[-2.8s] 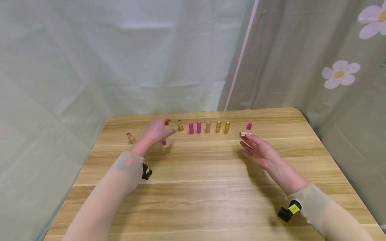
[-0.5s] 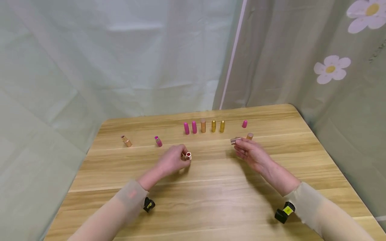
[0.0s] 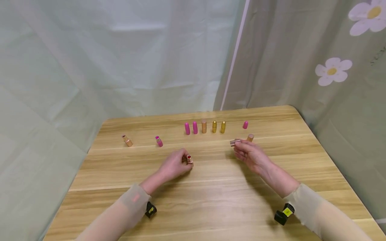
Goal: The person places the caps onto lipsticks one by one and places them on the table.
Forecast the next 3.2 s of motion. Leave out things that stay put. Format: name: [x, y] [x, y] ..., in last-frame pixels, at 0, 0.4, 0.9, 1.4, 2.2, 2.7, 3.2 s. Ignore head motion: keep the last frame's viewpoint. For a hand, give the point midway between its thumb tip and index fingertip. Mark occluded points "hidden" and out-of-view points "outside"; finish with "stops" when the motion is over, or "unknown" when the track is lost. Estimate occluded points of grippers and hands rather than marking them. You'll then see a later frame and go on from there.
rose-gold lipstick cap: [235, 143] [234, 143] [231, 143] [218, 149] [212, 152] [209, 151] [204, 149]
rose-gold lipstick body: [189, 160] [189, 160] [193, 154] [200, 154] [201, 154] [200, 156] [196, 152]
left hand: [184, 164] [184, 165] [186, 159] [191, 158] [196, 158] [197, 158] [192, 154]
right hand: [229, 143] [229, 143] [224, 143] [212, 149] [206, 151] [204, 151] [202, 150]

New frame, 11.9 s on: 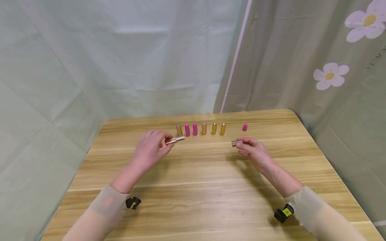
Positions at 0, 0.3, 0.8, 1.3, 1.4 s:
rose-gold lipstick cap: [237, 143] [234, 143] [227, 144] [219, 146] [220, 146]
rose-gold lipstick body: [173, 141] [185, 144] [201, 147] [204, 148] [204, 148]
left hand: [165, 142] [177, 146] [193, 149] [198, 150] [198, 151]
right hand: [230, 142] [228, 142] [221, 144] [214, 146] [213, 146]

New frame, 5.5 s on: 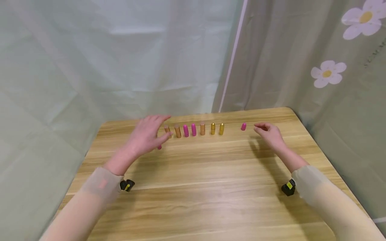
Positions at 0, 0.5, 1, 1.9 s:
left hand: [164, 125] [199, 164] [203, 177] [176, 157]
right hand: [249, 126] [243, 125] [237, 125] [239, 125]

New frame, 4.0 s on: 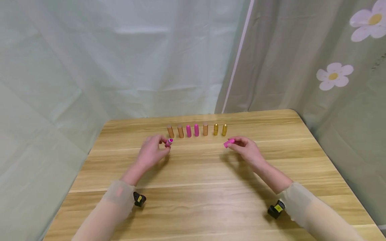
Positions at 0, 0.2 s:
pink lipstick body: [169, 143] [179, 145]
left hand: [162, 147] [172, 149]

